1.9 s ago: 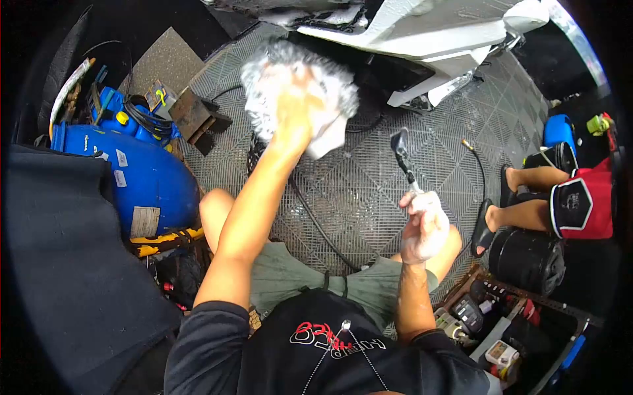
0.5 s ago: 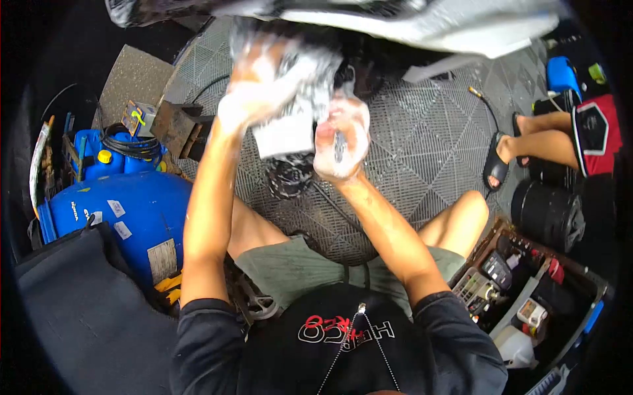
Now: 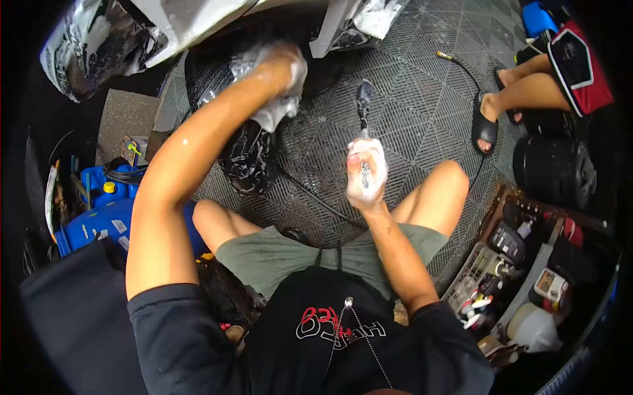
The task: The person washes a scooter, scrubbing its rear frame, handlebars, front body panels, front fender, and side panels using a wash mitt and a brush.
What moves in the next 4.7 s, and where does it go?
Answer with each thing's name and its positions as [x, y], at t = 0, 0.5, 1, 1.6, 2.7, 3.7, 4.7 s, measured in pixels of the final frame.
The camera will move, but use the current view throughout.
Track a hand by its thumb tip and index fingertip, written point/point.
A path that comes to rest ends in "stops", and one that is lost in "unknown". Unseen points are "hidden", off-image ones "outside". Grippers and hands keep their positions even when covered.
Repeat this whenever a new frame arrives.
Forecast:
gray and white shaggy wash mitt: [267, 81] [279, 89] [180, 105] [372, 136] [324, 11] [339, 34] outside
black detailing brush: [364, 120] [377, 116] [377, 123] [321, 100] [171, 175] [180, 148] [181, 141]
left hand: [284, 94]/[288, 82] [290, 112]/[294, 93] [187, 89]/[185, 72] [320, 112]/[337, 106] [207, 141]/[200, 104] [217, 118]/[211, 86] [223, 112]/[209, 85]
right hand: [353, 158]/[356, 162] [373, 137]/[369, 138] [380, 132]/[374, 136] [345, 176]/[351, 158] [244, 43]/[266, 2] [300, 41]/[321, 23] outside

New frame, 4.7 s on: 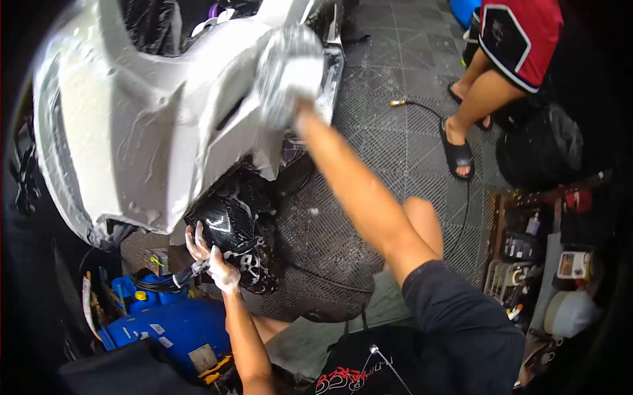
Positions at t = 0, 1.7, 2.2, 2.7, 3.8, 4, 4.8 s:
gray and white shaggy wash mitt: [290, 74] outside hidden hidden hidden hidden outside
black detailing brush: [192, 272] [145, 380] [143, 383] hidden hidden hidden hidden
left hand: [215, 247]/[200, 226] [165, 362]/[155, 341] [151, 370]/[164, 368] unknown
right hand: [272, 89]/[291, 69] outside unknown

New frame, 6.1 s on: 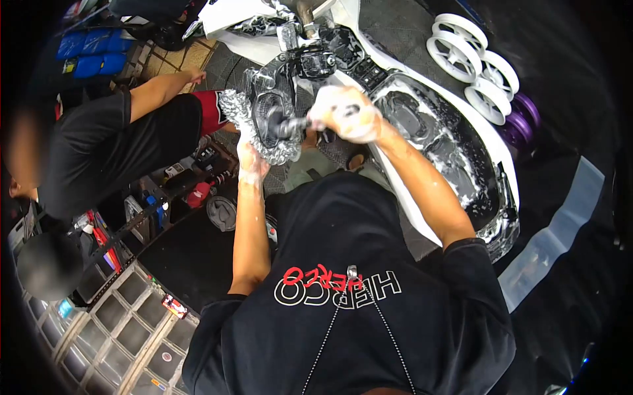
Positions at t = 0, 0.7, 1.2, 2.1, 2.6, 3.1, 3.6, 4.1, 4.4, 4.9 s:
gray and white shaggy wash mitt: [255, 123] outside outside outside outside outside hidden outside outside outside
black detailing brush: [302, 122] [357, 5] outside outside outside hidden hidden hidden outside outside
left hand: [246, 121]/[265, 111] outside [276, 5]/[277, 1] outside outside unknown
right hand: [317, 114]/[317, 114] [379, 0]/outside outside outside outside unknown

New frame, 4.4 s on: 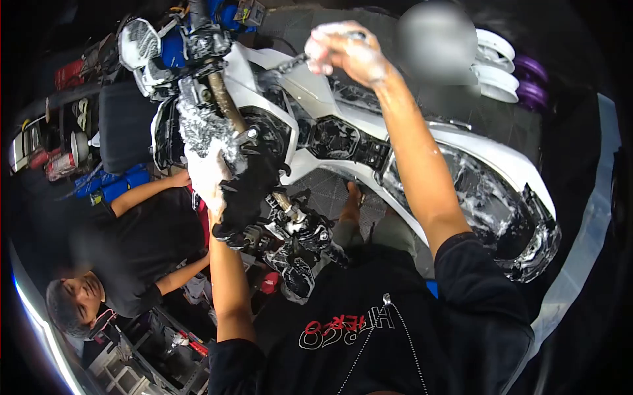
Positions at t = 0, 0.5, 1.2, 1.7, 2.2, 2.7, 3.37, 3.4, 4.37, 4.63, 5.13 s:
gray and white shaggy wash mitt: [210, 138] [197, 146] [186, 170] [187, 158] [195, 135] [233, 193] [272, 218] [271, 206] [331, 165] [355, 173] [309, 163]
black detailing brush: [294, 64] [291, 82] [292, 94] hidden hidden hidden hidden hidden [374, 261] [378, 264] [394, 256]
left hand: [228, 159]/[219, 149] [228, 214]/[218, 205] [233, 251]/[223, 243] [229, 234]/[220, 226] [219, 170]/[211, 163] [216, 145]/[208, 138] [264, 220]/[264, 213] [266, 208]/[264, 202] [335, 169]/[336, 169] [351, 172]/[350, 168] [299, 173]/[300, 157]
right hand: [312, 38]/[313, 56] [296, 74]/[297, 85] [298, 85]/[294, 86] [336, 152]/[330, 149] [337, 172]/[336, 170] [337, 187]/[337, 183] [387, 252]/[389, 253] [384, 253]/[386, 255] [375, 253]/[378, 259] [377, 264]/[386, 265] [399, 262]/[404, 265]

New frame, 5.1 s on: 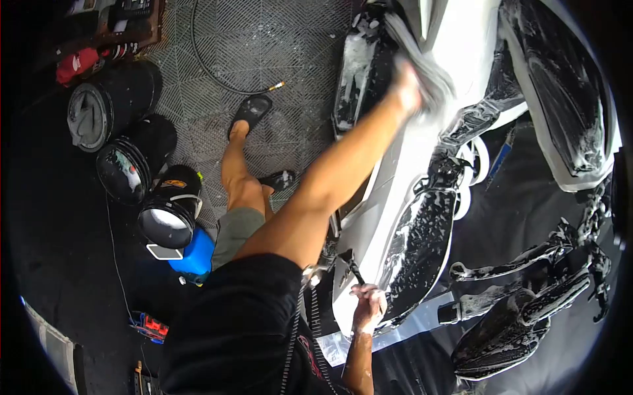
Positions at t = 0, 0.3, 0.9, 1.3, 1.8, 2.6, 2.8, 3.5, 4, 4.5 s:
gray and white shaggy wash mitt: [425, 74] [420, 93] [527, 146] [534, 85] [525, 36] [360, 212] [347, 231] [357, 324] [368, 340] [386, 338]
black detailing brush: [356, 274] [349, 272] [361, 287] [368, 296] [377, 308] [312, 337] [308, 338] [306, 352] [328, 356] [364, 342]
left hand: [406, 53]/[421, 54] [423, 81]/[428, 78] [538, 123]/[544, 138] [544, 122]/[544, 98] [427, 107]/[436, 67] [388, 206]/[382, 196] [384, 225]/[382, 200] [351, 323]/[363, 325] [360, 339]/[372, 339] [380, 337]/[393, 334]
right hand: [377, 295]/[368, 297] [368, 292]/[360, 293] [387, 309]/[377, 308] [392, 307]/[379, 306] [379, 326]/[367, 321] [314, 347]/[308, 346] [309, 348]/[303, 346] [303, 357]/[300, 355] [324, 359]/[324, 357] [364, 344]/[362, 342]

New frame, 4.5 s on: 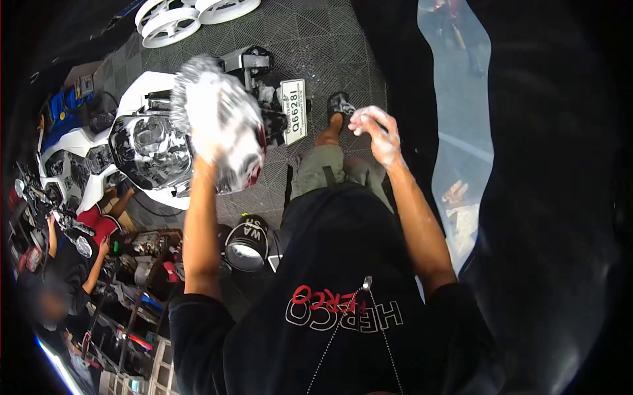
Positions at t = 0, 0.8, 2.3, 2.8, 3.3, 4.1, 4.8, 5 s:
gray and white shaggy wash mitt: [216, 114] [168, 82] [154, 100] [119, 113] [117, 121] [128, 121] [77, 136] [67, 137]
black detailing brush: [351, 115] outside outside outside [146, 23] [142, 25] [106, 29] [99, 38]
left hand: [243, 112]/[221, 83] [186, 80]/[181, 71] [166, 98]/[165, 99] [128, 104]/[132, 103] [129, 112]/[129, 110] [130, 118]/[127, 118] [83, 130]/[80, 133] [74, 130]/[69, 135]
right hand: [363, 115]/[356, 121] outside outside outside [144, 11]/[145, 13] [139, 17]/[142, 17] [102, 22]/[106, 21] [96, 33]/[99, 33]

